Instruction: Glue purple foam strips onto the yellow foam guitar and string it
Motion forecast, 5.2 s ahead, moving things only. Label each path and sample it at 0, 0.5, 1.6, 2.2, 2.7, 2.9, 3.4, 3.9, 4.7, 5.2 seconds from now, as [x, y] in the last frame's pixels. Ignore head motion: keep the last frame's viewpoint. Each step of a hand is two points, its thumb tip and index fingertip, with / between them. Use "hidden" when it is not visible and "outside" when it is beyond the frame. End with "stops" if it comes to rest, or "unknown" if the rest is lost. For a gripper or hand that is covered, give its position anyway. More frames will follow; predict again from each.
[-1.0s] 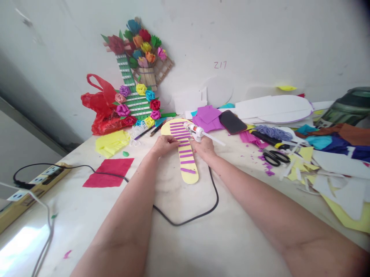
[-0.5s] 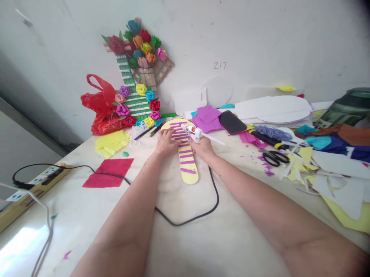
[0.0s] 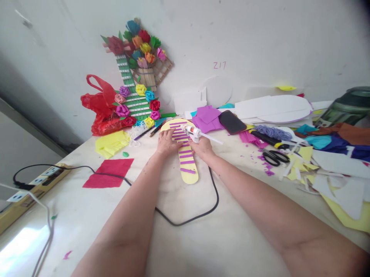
white hot glue gun: [194, 133] [194, 133] [194, 133] [202, 128] [206, 127] [207, 125] [208, 127] [210, 132] [210, 132] [208, 130]
purple foam strip: [186, 152] [186, 152] [186, 152] [186, 152] [186, 152] [186, 152] [186, 152] [185, 151] [181, 142] [186, 142]
left hand: [182, 142]/[176, 129] [184, 144]/[176, 129] [181, 143]/[174, 130] [171, 135]/[167, 138] [170, 130]/[167, 138] [171, 129]/[167, 136] [175, 143]/[174, 144] [183, 151]/[182, 151] [182, 144]/[178, 145] [185, 145]/[180, 143]
right hand: [190, 142]/[190, 140] [189, 142]/[190, 140] [189, 143]/[189, 140] [193, 139]/[193, 138] [197, 138]/[199, 136] [198, 137]/[200, 135] [200, 137]/[202, 136] [201, 143]/[202, 140] [199, 143]/[201, 141] [197, 142]/[199, 139]

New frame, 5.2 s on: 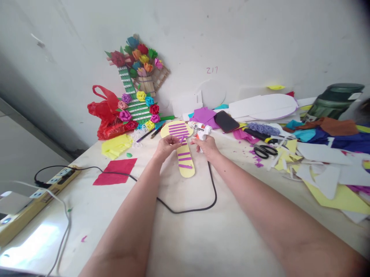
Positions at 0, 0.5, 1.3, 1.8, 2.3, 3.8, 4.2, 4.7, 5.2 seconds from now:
white hot glue gun: [202, 129] [202, 128] [202, 128] [197, 133] [193, 137] [193, 137] stops
purple foam strip: [182, 140] [188, 144] [184, 143] [171, 142] stops
left hand: [182, 144]/[178, 142] [188, 144]/[185, 143] [185, 145]/[182, 147] [172, 143]/[172, 144] stops
right hand: [192, 140]/[195, 137] [191, 139]/[195, 136] [191, 137]/[194, 135] [190, 141]/[191, 142] [186, 146]/[191, 148] [186, 146]/[191, 147] [185, 149]/[190, 149] stops

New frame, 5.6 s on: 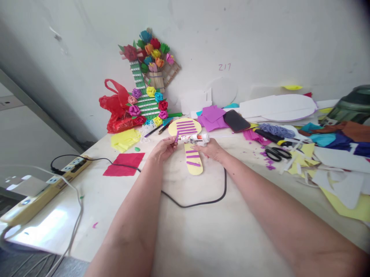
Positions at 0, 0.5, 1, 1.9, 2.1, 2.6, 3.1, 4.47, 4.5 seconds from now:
white hot glue gun: [198, 138] [197, 139] [197, 139] [216, 127] [217, 126] [215, 127] stops
purple foam strip: [176, 138] [176, 138] [176, 138] [184, 137] [188, 138] [190, 141] [191, 142] [191, 145] [191, 145]
left hand: [176, 139]/[176, 139] [175, 139]/[176, 138] [175, 138]/[176, 138] [184, 138]/[182, 140] [190, 141]/[188, 140] [190, 145]/[192, 145] [190, 145]/[192, 146] [183, 138]/[183, 133] [183, 139]/[182, 133]
right hand: [193, 148]/[195, 148] [193, 149]/[195, 149] [193, 149]/[196, 149] [208, 131]/[212, 137] [209, 131]/[211, 137] [207, 132]/[211, 138] [207, 132]/[211, 138] [204, 136]/[206, 138] [204, 137]/[205, 138]

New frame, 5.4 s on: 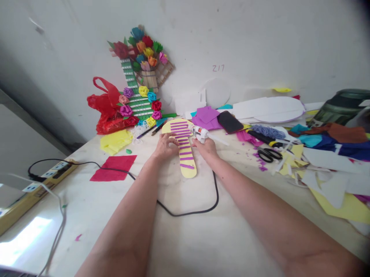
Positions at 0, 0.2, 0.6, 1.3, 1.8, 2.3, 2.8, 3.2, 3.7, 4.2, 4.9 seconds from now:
left hand: [179, 148]/[178, 146] [178, 148]/[178, 147] [179, 148]/[178, 147] [177, 143]/[178, 142] [184, 146]/[179, 137] [181, 143]/[176, 135] [178, 142]/[173, 134] [180, 144]/[174, 135] [181, 144]/[175, 135] [179, 143]/[175, 135] [172, 143]/[171, 137]

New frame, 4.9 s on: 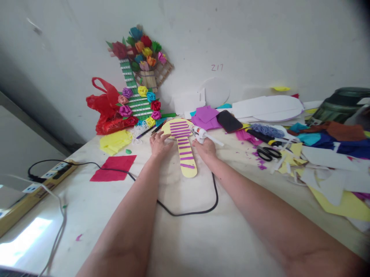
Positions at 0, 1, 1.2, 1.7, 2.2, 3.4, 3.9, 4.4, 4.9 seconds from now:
white hot glue gun: [199, 133] [202, 132] [203, 131] [210, 126] [207, 128] [207, 129] [201, 132] [201, 134] [204, 128]
purple foam strip: [186, 153] [186, 153] [186, 153] [186, 153] [186, 152] [183, 143] [174, 139] [173, 140] [183, 141]
left hand: [172, 143]/[171, 137] [179, 149]/[179, 149] [181, 150]/[181, 150] [175, 148]/[173, 149] [183, 152]/[183, 151] [184, 148]/[182, 147] [176, 141]/[175, 140] [174, 141]/[174, 140] [183, 145]/[183, 142]
right hand: [195, 142]/[196, 142] [197, 142]/[197, 140] [198, 141]/[198, 140] [204, 136]/[204, 136] [201, 138]/[202, 140] [200, 139]/[201, 141] [195, 142]/[197, 145] [195, 142]/[196, 146] [191, 139]/[195, 139]

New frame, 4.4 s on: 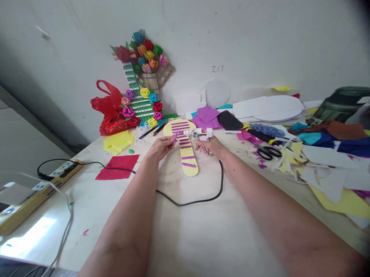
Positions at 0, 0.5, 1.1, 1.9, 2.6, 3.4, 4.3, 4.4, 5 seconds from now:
purple foam strip: [175, 139] [185, 140] [188, 143] [187, 141] [177, 139] stops
left hand: [176, 140]/[175, 139] [184, 144]/[184, 142] [189, 147]/[189, 146] [188, 144]/[187, 145] [176, 139]/[178, 140] [173, 139]/[175, 138] stops
right hand: [196, 142]/[197, 146] [192, 138]/[197, 138] [189, 140]/[193, 137] [191, 138]/[195, 137] [194, 136]/[196, 138] [194, 140]/[195, 144] stops

